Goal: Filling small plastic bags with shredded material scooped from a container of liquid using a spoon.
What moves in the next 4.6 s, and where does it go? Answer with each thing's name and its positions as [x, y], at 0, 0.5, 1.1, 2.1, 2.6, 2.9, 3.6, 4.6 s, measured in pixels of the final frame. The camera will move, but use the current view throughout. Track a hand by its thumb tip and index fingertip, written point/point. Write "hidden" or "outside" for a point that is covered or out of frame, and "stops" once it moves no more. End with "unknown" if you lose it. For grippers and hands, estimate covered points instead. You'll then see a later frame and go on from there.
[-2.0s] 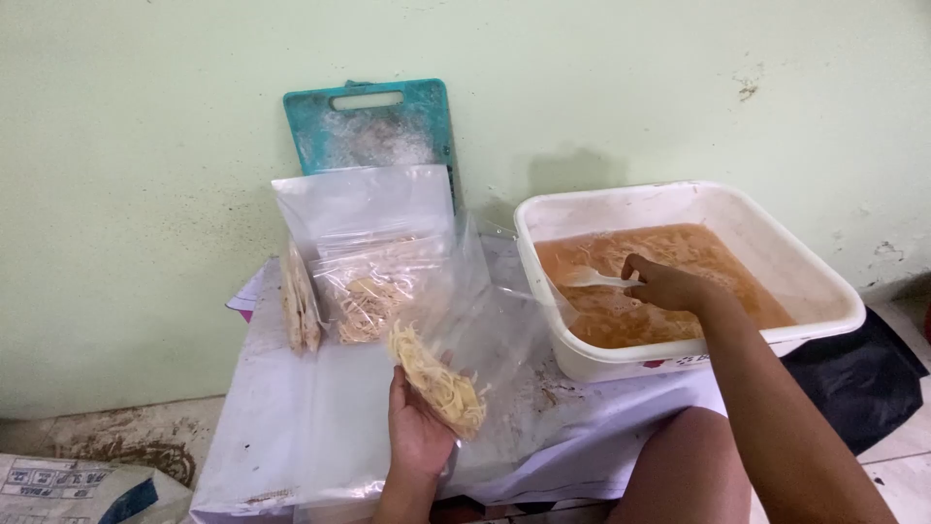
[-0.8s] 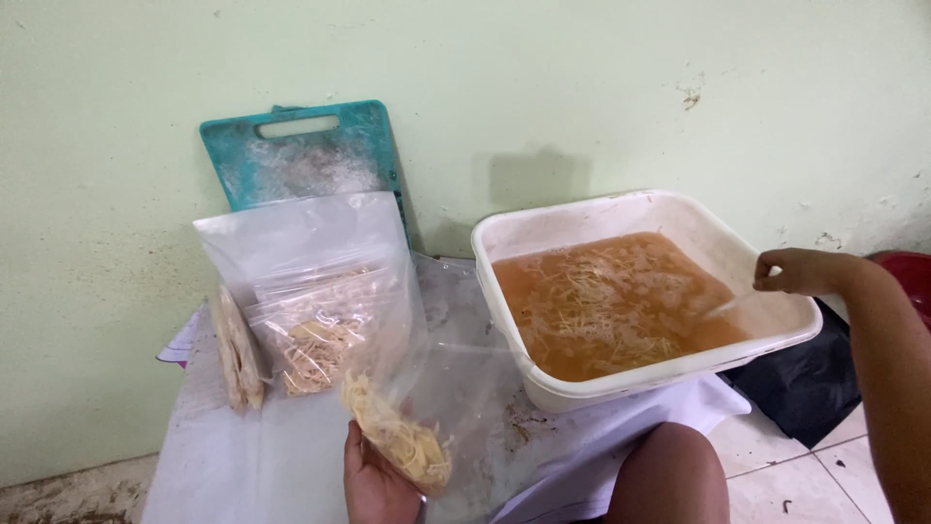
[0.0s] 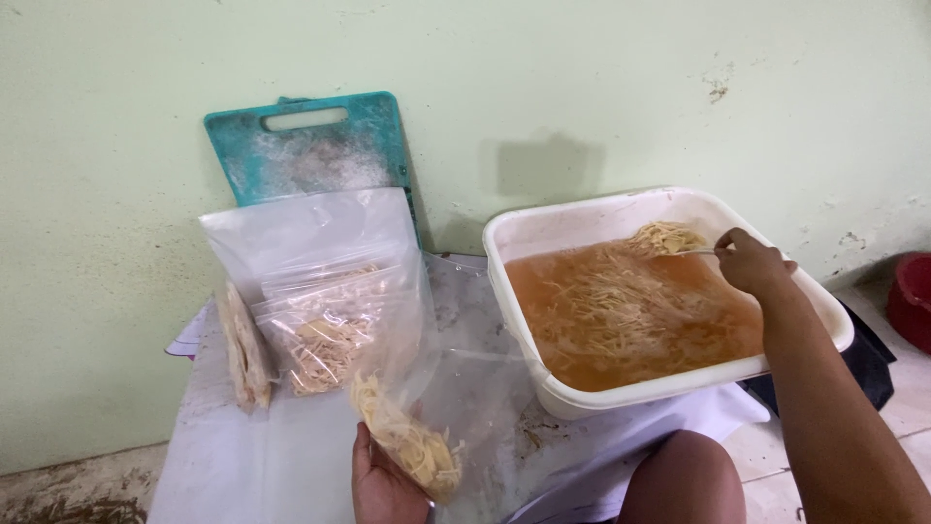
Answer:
white plastic spoon: [695, 250] [653, 271] [611, 303] [593, 317] [597, 310] [595, 316] [596, 317] [640, 209]
right hand: [721, 248]/[722, 251] [684, 288]/[688, 280] [642, 318]/[652, 309] [635, 327]/[638, 325] [638, 328]/[641, 319] [634, 332]/[640, 327] [638, 336]/[640, 327] [716, 238]/[715, 204]

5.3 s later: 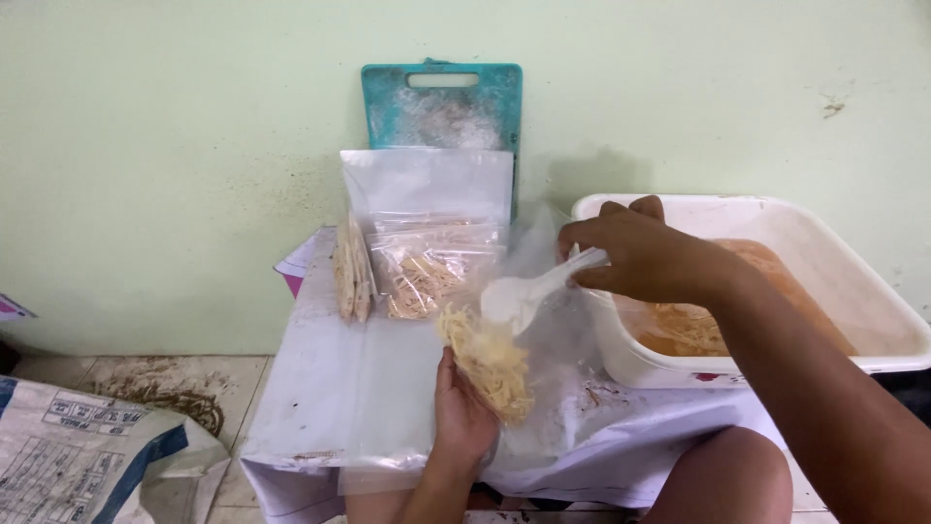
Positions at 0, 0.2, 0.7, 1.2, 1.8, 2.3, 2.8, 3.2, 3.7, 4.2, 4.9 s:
white plastic spoon: [535, 288] [540, 301] [522, 286] [528, 292] [532, 309] [552, 343] [553, 336] [556, 345] [598, 309] [567, 308] [575, 315]
left hand: [448, 353]/[479, 335] [447, 354]/[476, 336] [449, 354]/[483, 337] [453, 354]/[482, 338] [447, 353]/[483, 334] [456, 352]/[485, 336] [461, 352]/[489, 337] [465, 350]/[496, 340] [466, 351]/[491, 345] [469, 351]/[491, 345] [476, 356]/[485, 344]
right hand: [579, 282]/[577, 273] [588, 288]/[579, 281] [577, 283]/[566, 268] [577, 293]/[569, 275] [575, 309]/[566, 294] [604, 327]/[579, 314] [610, 324]/[588, 310] [616, 331]/[594, 318] [667, 302]/[647, 288] [627, 304]/[609, 297] [653, 303]/[629, 284]

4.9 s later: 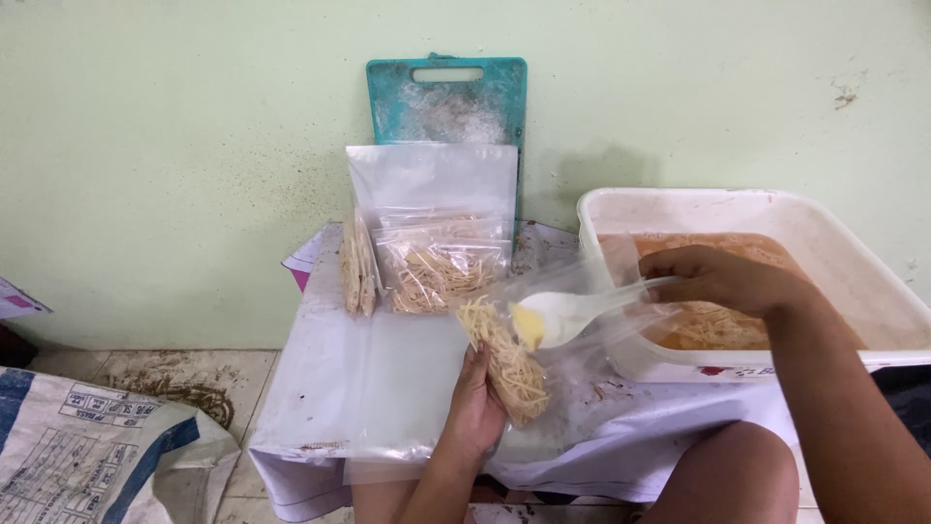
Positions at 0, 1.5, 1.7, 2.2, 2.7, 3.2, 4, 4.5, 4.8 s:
white plastic spoon: [582, 309] [858, 335] [881, 352] [781, 304] [765, 254] [785, 258] [771, 298] [755, 263] [772, 233]
right hand: [660, 295]/[636, 277] [906, 315]/outside [896, 339]/[923, 329] [821, 296]/[833, 295] [799, 266]/[805, 257] [810, 280]/[823, 272] [816, 282]/[823, 287] [789, 270]/[792, 266] [799, 263]/[804, 258]

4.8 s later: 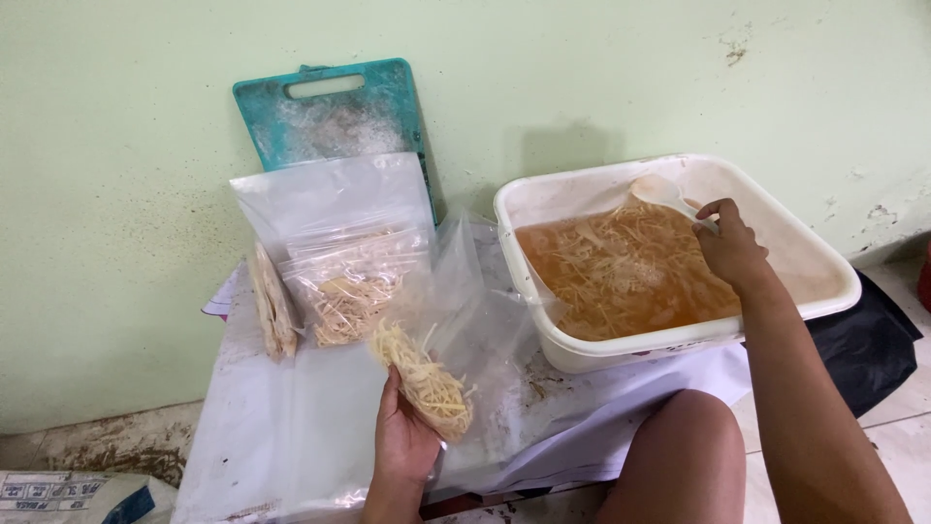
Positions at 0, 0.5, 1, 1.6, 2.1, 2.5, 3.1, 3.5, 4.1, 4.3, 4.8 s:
white plastic spoon: [669, 199] [676, 246] [762, 302] [651, 233] [643, 210] [643, 200] [634, 217] [620, 226] stops
right hand: [697, 226]/[702, 219] [707, 238]/[723, 245] [773, 285]/[784, 285] [674, 230]/[665, 229] [675, 218]/[666, 216] [675, 224]/[671, 213] [666, 256]/[668, 224] [659, 262]/[653, 232] stops

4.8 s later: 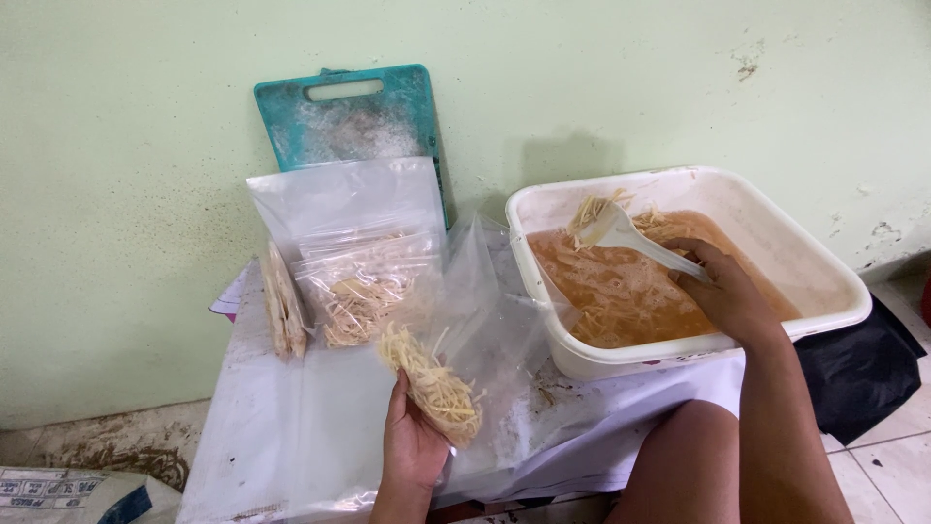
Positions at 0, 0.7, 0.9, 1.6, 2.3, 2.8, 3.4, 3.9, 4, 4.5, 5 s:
white plastic spoon: [636, 242] [636, 241] [636, 241] [634, 244] [630, 250] [638, 232] [610, 234] [452, 316] [432, 326] [449, 336] [462, 321]
small clear plastic bag of shreds: [455, 349] [455, 349] [455, 349] [454, 349] [455, 350] [455, 352] [443, 352] [436, 357] stops
left hand: [399, 375]/[424, 360] [399, 375]/[425, 359] [399, 375]/[426, 359] [399, 375]/[424, 358] [399, 376]/[424, 358] [402, 377]/[425, 359] [391, 380]/[418, 359] [383, 385]/[410, 363] stops
right hand: [676, 278]/[668, 248] [676, 278]/[669, 249] [676, 278]/[667, 249] [675, 280]/[668, 251] [673, 283]/[664, 256] [681, 272]/[673, 242] [692, 278]/[667, 235] [498, 299]/[476, 277] [480, 313]/[459, 303] [511, 316]/[487, 300] [527, 303]/[496, 290]

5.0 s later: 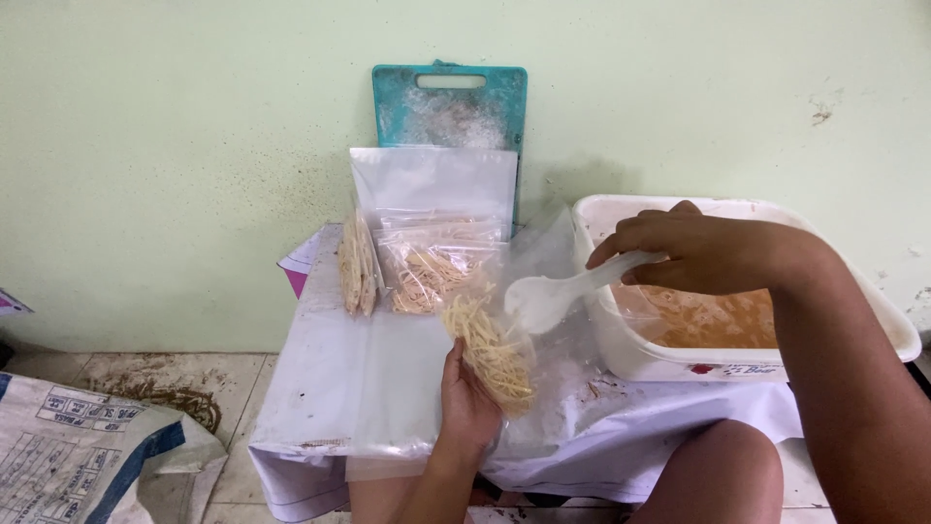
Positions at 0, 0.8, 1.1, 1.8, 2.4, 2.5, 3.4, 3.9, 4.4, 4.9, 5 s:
white plastic spoon: [567, 290] [570, 306] [575, 309] [533, 288] [548, 308] [548, 315] [751, 244] [718, 336] [730, 336] stops
small clear plastic bag of shreds: [509, 329] [511, 330] [515, 335] [512, 333] [514, 336] [516, 336] [519, 333] [496, 319] [499, 305] stops
right hand: [633, 279]/[602, 268] [628, 287]/[601, 279] [636, 296]/[608, 284] [604, 284]/[563, 276] [622, 303]/[586, 286] [618, 310]/[583, 297] [834, 270]/[812, 243] [760, 358]/[741, 334] [574, 421]/[559, 381] [526, 466]/[522, 414] [534, 433]/[538, 372]

